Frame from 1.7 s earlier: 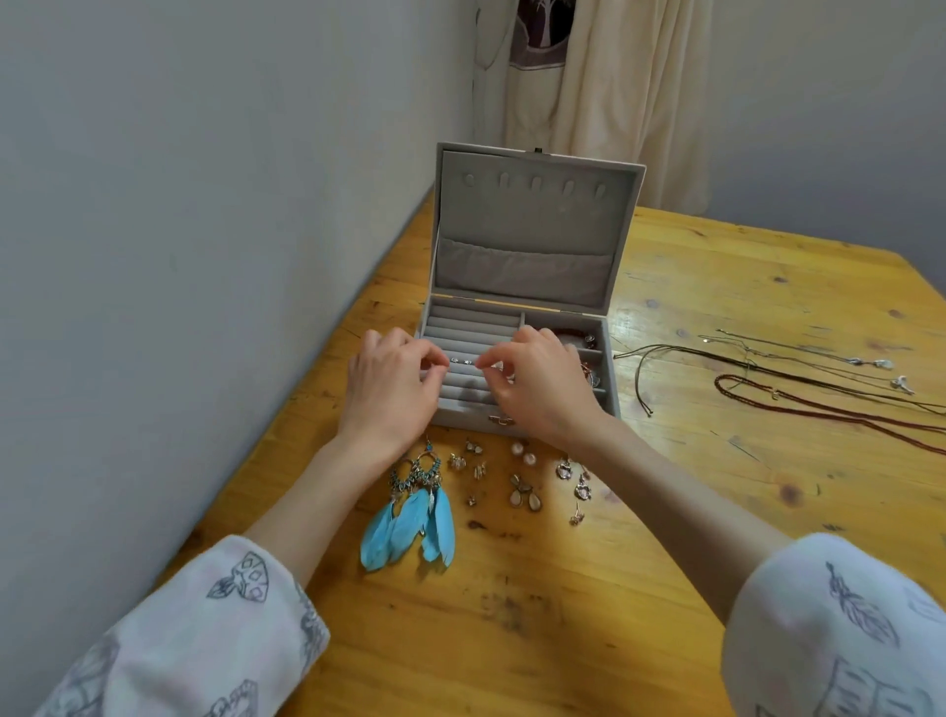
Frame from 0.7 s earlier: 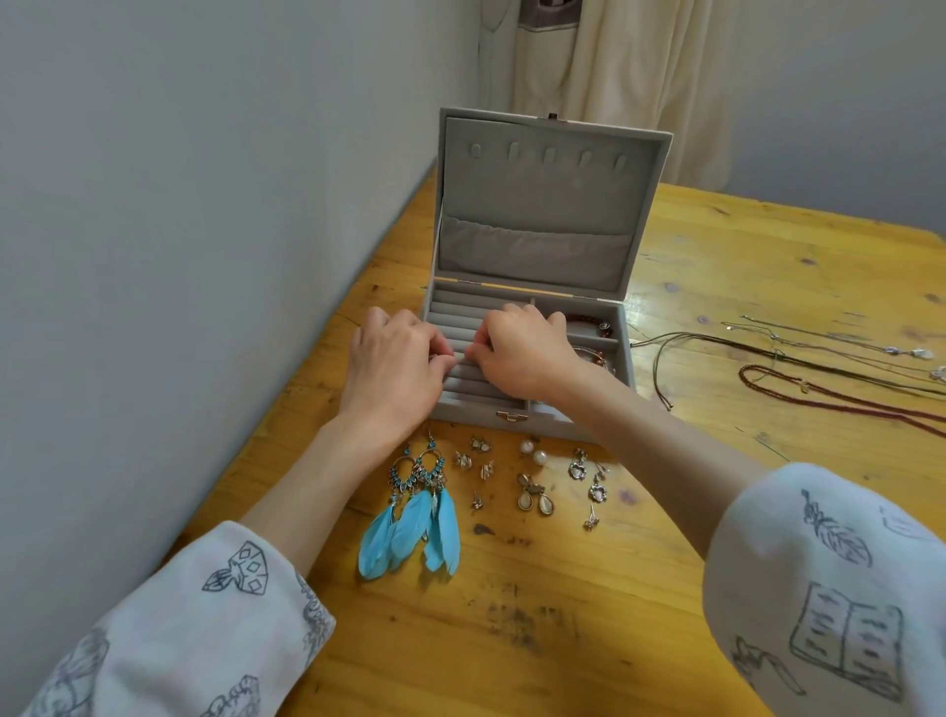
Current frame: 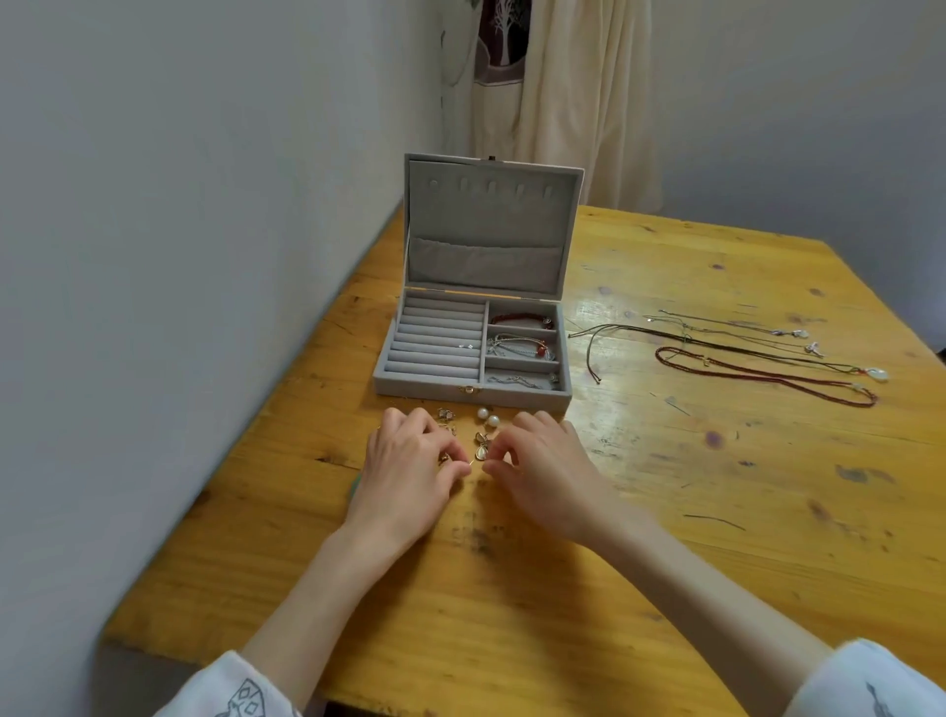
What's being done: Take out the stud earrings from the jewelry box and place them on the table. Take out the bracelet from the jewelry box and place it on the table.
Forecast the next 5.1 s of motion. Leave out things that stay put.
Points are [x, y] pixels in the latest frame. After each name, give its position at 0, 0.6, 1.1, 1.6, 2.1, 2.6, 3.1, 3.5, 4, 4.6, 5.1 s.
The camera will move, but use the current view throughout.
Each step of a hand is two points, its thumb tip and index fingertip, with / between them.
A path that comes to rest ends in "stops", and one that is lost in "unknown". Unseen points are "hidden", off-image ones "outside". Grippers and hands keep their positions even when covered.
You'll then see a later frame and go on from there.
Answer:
small silver stud earring: [451, 411] [478, 475] stops
small silver stud earring: [459, 408] [484, 475] stops
tiny silver stud earring: [460, 344] [460, 344] [460, 344] [462, 345] [464, 346] hidden hidden hidden [528, 488] stops
tiny silver stud earring: [470, 346] [470, 346] [470, 346] [469, 346] [469, 346] hidden hidden hidden [536, 488] stops
left hand: [477, 451]/[474, 443] [487, 459]/[486, 446] [457, 375]/[460, 367] [465, 340]/[466, 327] [466, 344]/[466, 343] [463, 343]/[464, 338] [518, 461]/[513, 448] [522, 494]/[520, 487] [532, 467]/[530, 452] [483, 333]/[484, 304] [479, 337]/[481, 308]
right hand: [476, 449]/[479, 448] [485, 459]/[475, 457] [492, 367]/[481, 370] [476, 335]/[464, 332] [463, 338]/[464, 342] [478, 338]/[479, 341] [541, 484]/[539, 484] [535, 476]/[534, 476] [536, 471]/[534, 473] [539, 308]/[526, 312] [496, 326]/[503, 330]

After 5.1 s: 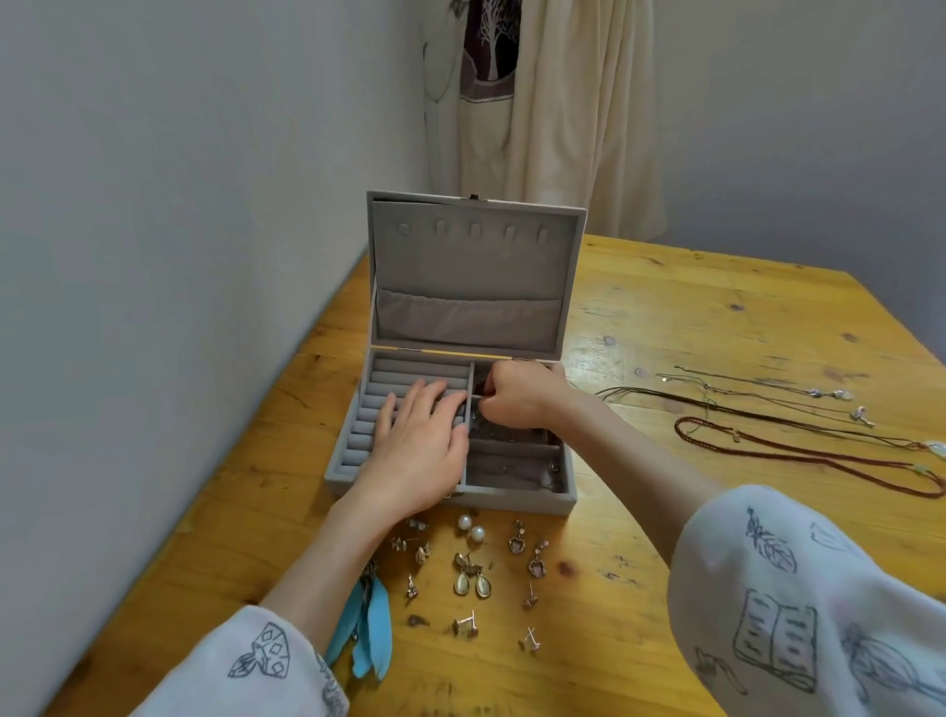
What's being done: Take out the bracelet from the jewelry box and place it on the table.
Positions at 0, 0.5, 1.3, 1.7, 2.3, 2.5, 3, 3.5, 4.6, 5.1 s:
red bead bracelet: [511, 390] [511, 391] [723, 535] [695, 539] stops
thin silver bangle: [504, 422] [504, 422] [504, 422] [504, 422] [504, 422] [504, 422] [501, 423] [543, 418] [802, 571] [804, 569]
left hand: [461, 413]/[464, 373] [484, 402]/[467, 349] [665, 501]/[672, 486] [657, 483]/[655, 467] [454, 422]/[437, 374] [459, 427]/[437, 380] [448, 429]/[436, 381] [547, 437]/[544, 413] [789, 536]/[764, 519] [646, 454]/[641, 439]
right hand: [483, 394]/[492, 398] [502, 369]/[500, 372] [734, 516]/[749, 521] [705, 505]/[705, 505] [555, 409]/[544, 413] [528, 400]/[535, 410] [532, 397]/[530, 395] [546, 378]/[545, 391] [830, 551]/[820, 541] [709, 457]/[690, 457]

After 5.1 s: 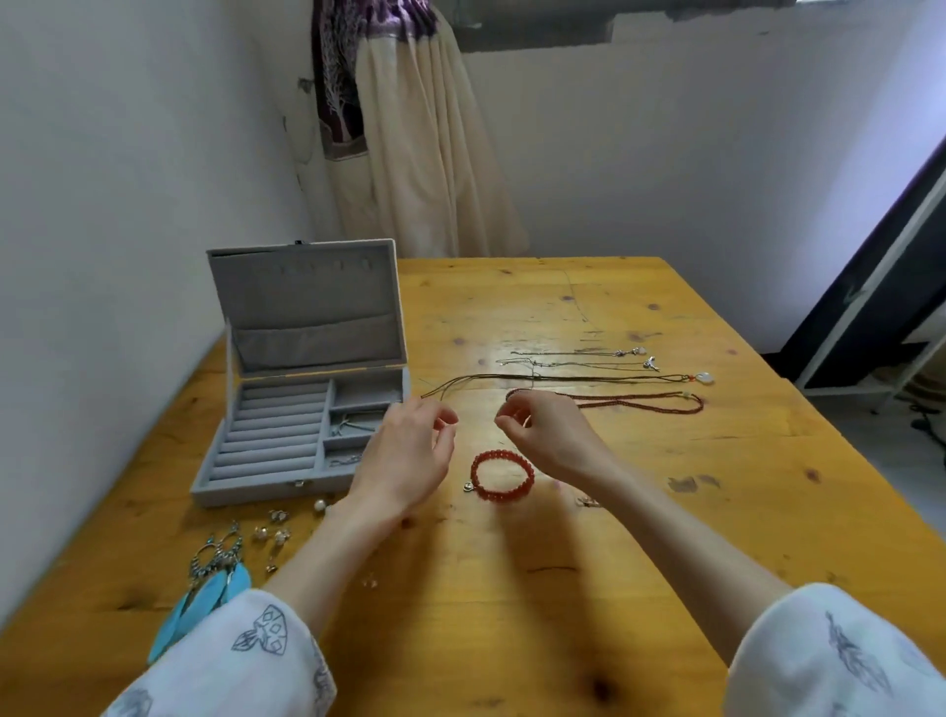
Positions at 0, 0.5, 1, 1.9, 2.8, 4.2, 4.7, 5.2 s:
green cord bracelet with red beads: [352, 426] [352, 426] [351, 419] [529, 422] [680, 486] stops
thin silver chain bracelet: [344, 460] [344, 460] [344, 460] [344, 460] [344, 460] [344, 460] [348, 459] [343, 418]
left hand: [454, 417]/[456, 409] [314, 429]/[310, 399] [316, 428]/[313, 396] [508, 409]/[508, 403] [669, 466]/[648, 447] [302, 438]/[305, 403] [301, 440]/[306, 403] [340, 426]/[343, 388]
right hand: [499, 410]/[494, 415] [370, 405]/[361, 419] [363, 405]/[362, 412] [537, 428]/[537, 419] [698, 460]/[688, 457] [368, 435]/[370, 443] [365, 440]/[369, 443] [344, 395]/[336, 405]

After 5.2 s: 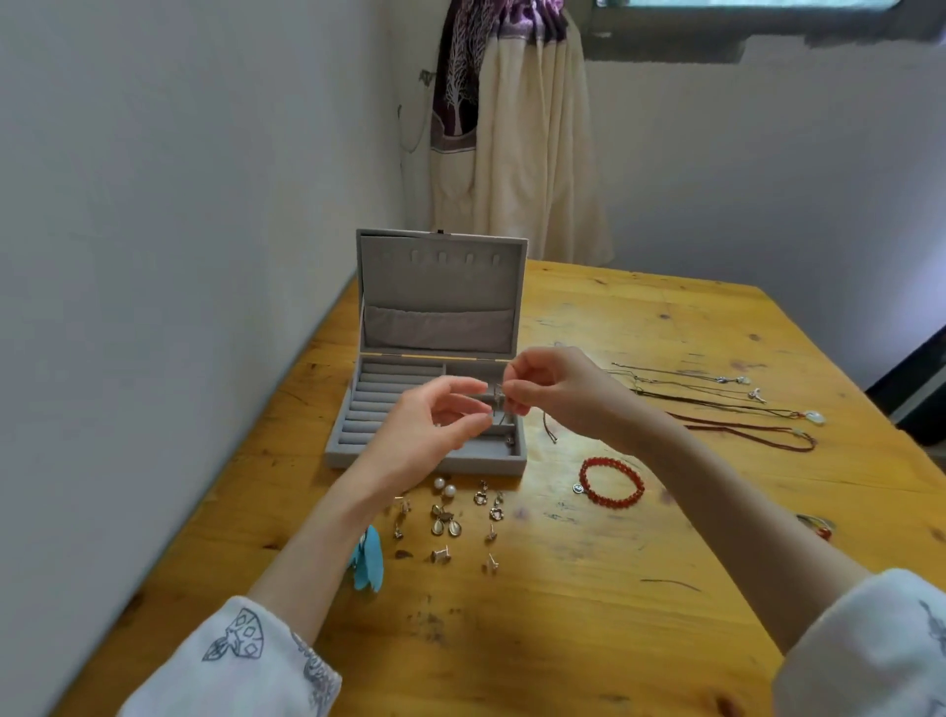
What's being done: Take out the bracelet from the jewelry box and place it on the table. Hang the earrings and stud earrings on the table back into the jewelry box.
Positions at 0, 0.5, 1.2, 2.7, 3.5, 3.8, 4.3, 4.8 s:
thin silver chain bracelet: [503, 407] [584, 472] [646, 522] [623, 559] [628, 568] [607, 566] stops
left hand: [490, 413]/[492, 377] [576, 468]/[573, 469] [648, 492]/[645, 495] [610, 521]/[585, 509] [610, 560]/[612, 514] [539, 561]/[550, 525] [305, 520]/[322, 499] [335, 472]/[333, 461]
right hand: [499, 384]/[496, 393] [590, 469]/[585, 466] [654, 539]/[647, 549] [651, 539]/[651, 537] [657, 548]/[657, 538] [583, 539]/[580, 530] [400, 522]/[395, 522] [369, 466]/[372, 477]

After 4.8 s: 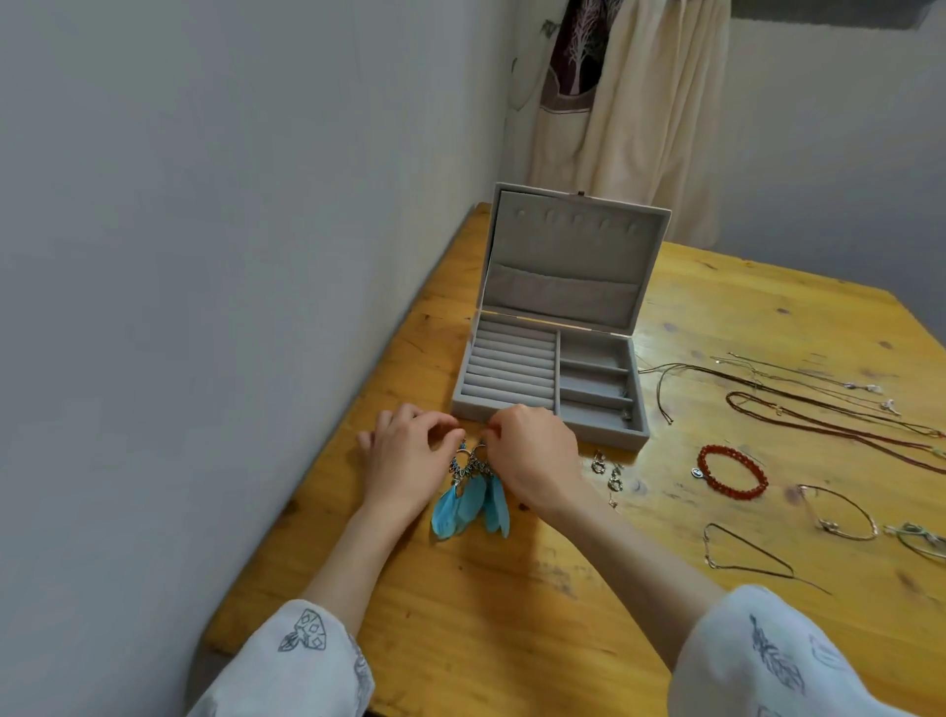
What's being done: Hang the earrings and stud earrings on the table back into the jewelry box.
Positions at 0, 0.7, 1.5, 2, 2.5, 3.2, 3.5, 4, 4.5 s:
blue feather earring: [451, 504] [448, 507] [503, 309] [519, 272] [517, 279] [518, 286] [509, 286] stops
blue feather earring: [495, 503] [498, 506] [616, 312] [587, 270] [585, 279] [583, 270] [542, 275] [523, 270] [514, 288]
left hand: [460, 419]/[454, 410] [459, 422]/[459, 430] [507, 222]/[512, 231] [512, 203]/[507, 210] [511, 202]/[511, 215] [523, 209]/[491, 193] [499, 199]/[491, 195] stops
right hand: [492, 419]/[490, 430] [467, 417]/[468, 422] [575, 243]/[571, 244] [567, 209]/[565, 218] [559, 220]/[558, 226] [568, 216]/[566, 219] [529, 218]/[524, 222] [528, 206]/[521, 216] [524, 217]/[517, 239]

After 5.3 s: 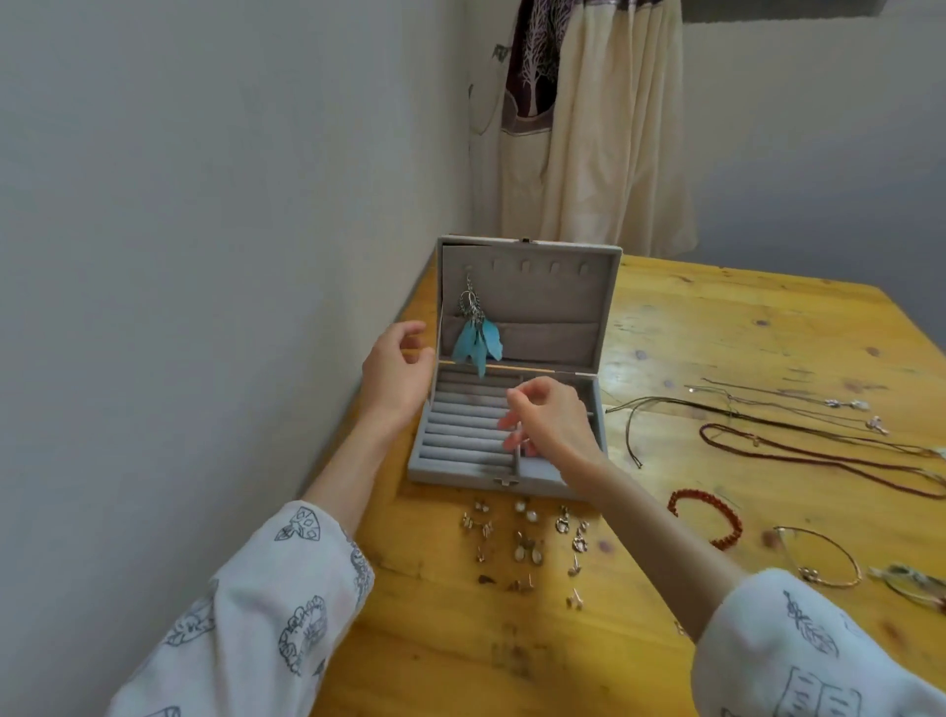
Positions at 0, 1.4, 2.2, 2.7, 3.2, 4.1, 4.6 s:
round crystal stud earring: [477, 506] [442, 393] [456, 368] [450, 369] [450, 381] stops
round crystal stud earring: [485, 509] [473, 397] [461, 369] [461, 372] [458, 381] stops
gold and pearl stud earring: [467, 522] [467, 522] [467, 522] [467, 522] [467, 522] [468, 519] [460, 478]
gold and pearl stud earring: [486, 529] [486, 529] [486, 529] [486, 529] [486, 529] [488, 526] [504, 473]
left hand: [428, 340]/[423, 314] [441, 380]/[441, 381] [447, 365]/[430, 355] [438, 366]/[436, 354] [442, 375]/[447, 358] [470, 525]/[474, 501] [460, 485]/[465, 468]
right hand: [508, 386]/[505, 393] [469, 392]/[468, 395] [464, 375]/[455, 374] [463, 371]/[461, 371] [471, 370]/[465, 369] [477, 522]/[471, 497] [500, 470]/[494, 460]

